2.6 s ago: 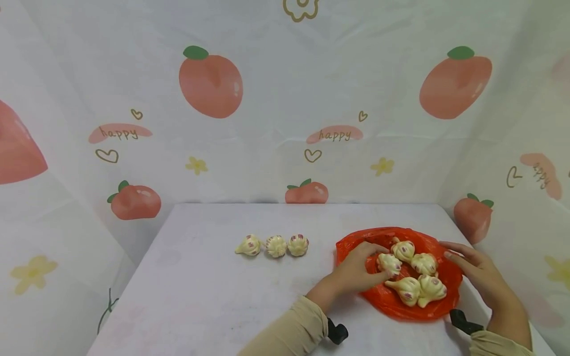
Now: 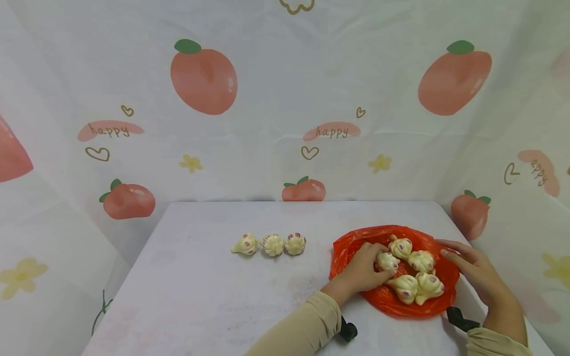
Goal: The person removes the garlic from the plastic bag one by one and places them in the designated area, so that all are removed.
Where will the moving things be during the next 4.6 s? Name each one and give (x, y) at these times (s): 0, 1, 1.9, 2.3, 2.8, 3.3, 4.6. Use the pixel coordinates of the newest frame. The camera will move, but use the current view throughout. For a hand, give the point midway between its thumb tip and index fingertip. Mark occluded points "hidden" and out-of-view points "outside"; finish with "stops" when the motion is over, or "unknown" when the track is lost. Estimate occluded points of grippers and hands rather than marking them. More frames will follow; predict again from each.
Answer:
white garlic bulb: (387, 262) (380, 252) (324, 225) (295, 218) (260, 219) (240, 223) (223, 230)
left hand: (391, 266) (383, 253) (324, 225) (293, 219) (258, 220) (236, 224) (220, 230)

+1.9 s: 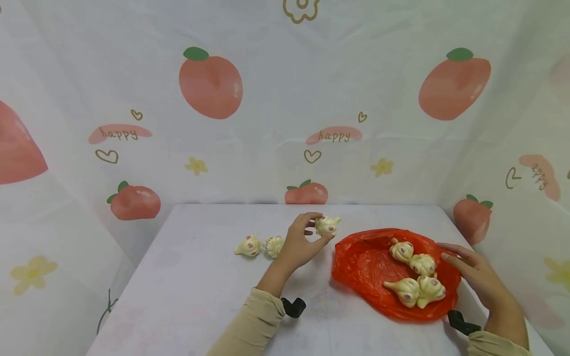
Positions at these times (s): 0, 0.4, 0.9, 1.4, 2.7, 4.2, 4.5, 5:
white garlic bulb: (326, 226) (297, 219) (263, 220) (243, 224) (227, 231) (227, 242) stops
left hand: (326, 227) (296, 221) (262, 221) (240, 225) (223, 231) (222, 243) stops

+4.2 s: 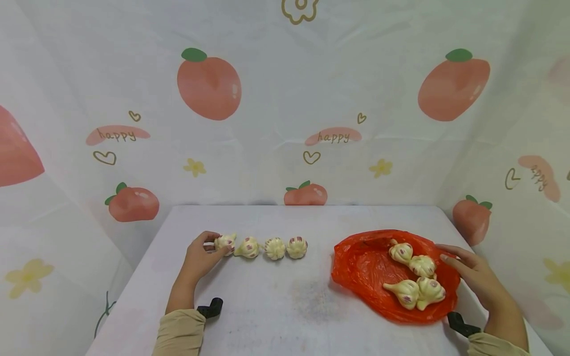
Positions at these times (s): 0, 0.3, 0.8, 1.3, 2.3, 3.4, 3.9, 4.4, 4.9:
left hand: (221, 244) (221, 244) (221, 242) (220, 242) (218, 238) (277, 235) (326, 247) (382, 268) (408, 282)

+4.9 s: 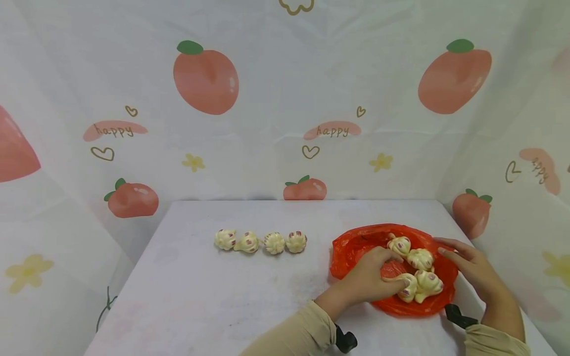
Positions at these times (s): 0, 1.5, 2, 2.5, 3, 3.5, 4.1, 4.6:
white garlic bulb: (406, 287) (405, 285) (404, 287) (404, 283) (409, 275) (395, 261) (345, 242) (319, 243)
left hand: (406, 277) (410, 285) (411, 293) (411, 288) (417, 279) (400, 264) (348, 245) (322, 245)

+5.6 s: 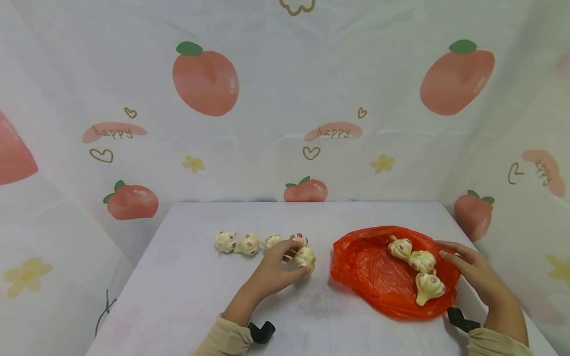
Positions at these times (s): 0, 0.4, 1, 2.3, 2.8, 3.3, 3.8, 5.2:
left hand: (305, 260) (306, 264) (306, 266) (304, 268) (303, 266) (315, 260) (344, 257) (407, 279)

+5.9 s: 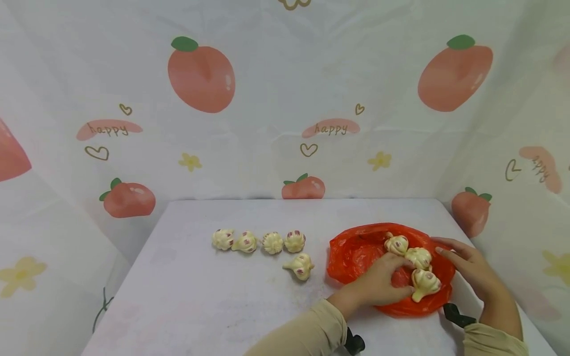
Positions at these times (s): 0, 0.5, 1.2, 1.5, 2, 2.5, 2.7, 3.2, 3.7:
white garlic bulb: (425, 282) (425, 282) (426, 282) (426, 282) (422, 288) (421, 287) (422, 285) (417, 274) (402, 262)
left hand: (415, 282) (420, 284) (425, 284) (426, 287) (421, 289) (423, 287) (422, 287) (417, 275) (402, 264)

